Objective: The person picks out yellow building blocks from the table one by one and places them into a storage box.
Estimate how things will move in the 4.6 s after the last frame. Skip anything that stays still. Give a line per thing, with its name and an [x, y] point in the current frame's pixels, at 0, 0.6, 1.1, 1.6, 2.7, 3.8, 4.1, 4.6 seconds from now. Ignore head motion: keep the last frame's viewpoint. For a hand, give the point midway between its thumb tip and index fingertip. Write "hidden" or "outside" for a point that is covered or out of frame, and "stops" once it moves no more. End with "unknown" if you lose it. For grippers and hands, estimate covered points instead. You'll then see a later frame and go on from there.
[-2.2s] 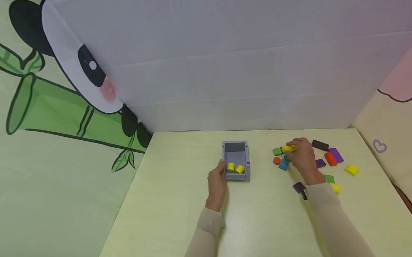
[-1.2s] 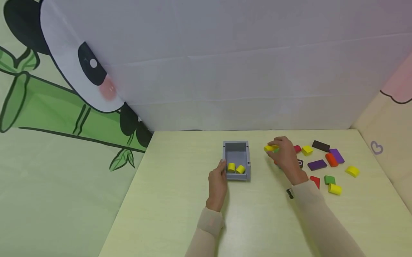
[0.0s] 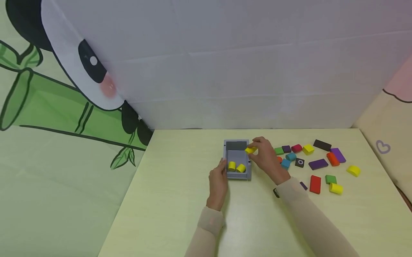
long yellow cylinder block: [250, 150] [243, 152] [240, 153] [239, 155] [238, 159] hidden hidden hidden
right hand: [242, 151] [235, 154] [232, 154] [231, 157] [231, 159] stops

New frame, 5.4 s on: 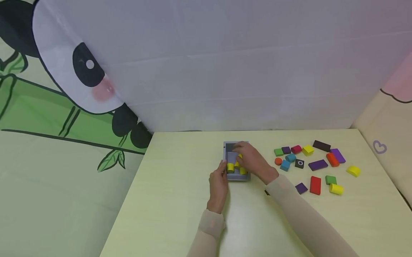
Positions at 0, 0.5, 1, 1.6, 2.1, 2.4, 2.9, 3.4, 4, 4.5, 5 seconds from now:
yellow square block: [308, 151] [308, 151] [308, 151] [308, 151] [308, 151] [308, 151] [308, 151] [304, 135] [305, 140] [303, 148] [303, 155]
right hand: [229, 154] [237, 149] [250, 145] [263, 148] [276, 149] [282, 151] [290, 145] [292, 141] [294, 144] [295, 150] [297, 154]

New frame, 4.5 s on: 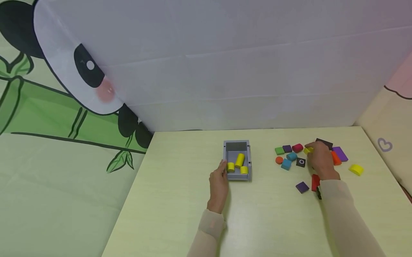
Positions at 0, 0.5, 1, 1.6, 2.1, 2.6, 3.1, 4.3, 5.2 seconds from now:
yellow square block: [308, 150] [309, 156] [306, 158] [288, 151] [275, 146] [264, 146] [255, 146] [233, 158] [229, 162]
right hand: [301, 150] [303, 154] [299, 155] [281, 148] [268, 145] [257, 145] [248, 146] [228, 156] [222, 160]

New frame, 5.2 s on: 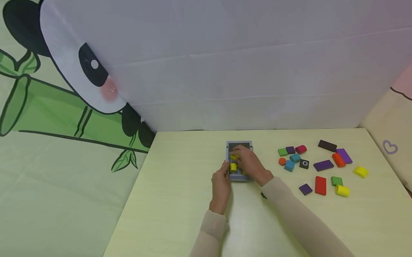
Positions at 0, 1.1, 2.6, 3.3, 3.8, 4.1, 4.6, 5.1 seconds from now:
right hand: [228, 156] [224, 159] [227, 158] [237, 153] [253, 153] [261, 153] [281, 149] [298, 151]

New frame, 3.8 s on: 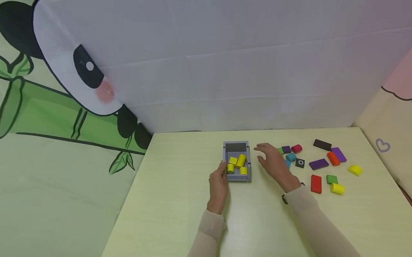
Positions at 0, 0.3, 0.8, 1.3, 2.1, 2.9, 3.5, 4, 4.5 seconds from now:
yellow cylinder block: [337, 188] [337, 188] [337, 188] [337, 188] hidden [342, 189] [341, 189] [339, 181] [327, 170]
left hand: [220, 166] [220, 166] [227, 161] [227, 160] [222, 166] stops
right hand: [250, 153] [258, 153] [278, 148] [294, 151] [315, 174] [326, 186] [327, 187] [324, 178] [312, 167]

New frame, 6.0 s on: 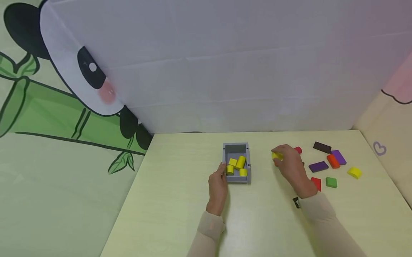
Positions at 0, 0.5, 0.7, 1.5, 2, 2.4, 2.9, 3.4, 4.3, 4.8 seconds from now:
yellow cylinder block: [277, 155] [263, 154] [260, 150] [247, 148] [244, 149] [241, 147] [238, 148] [238, 145] hidden hidden
left hand: [219, 167] [219, 167] [221, 165] [220, 164] [221, 165] [222, 162] [222, 162] [225, 158] [223, 161] [221, 165]
right hand: [268, 156] [253, 155] [249, 151] [238, 149] [235, 149] [232, 147] [230, 148] [230, 144] [228, 149] [227, 153]

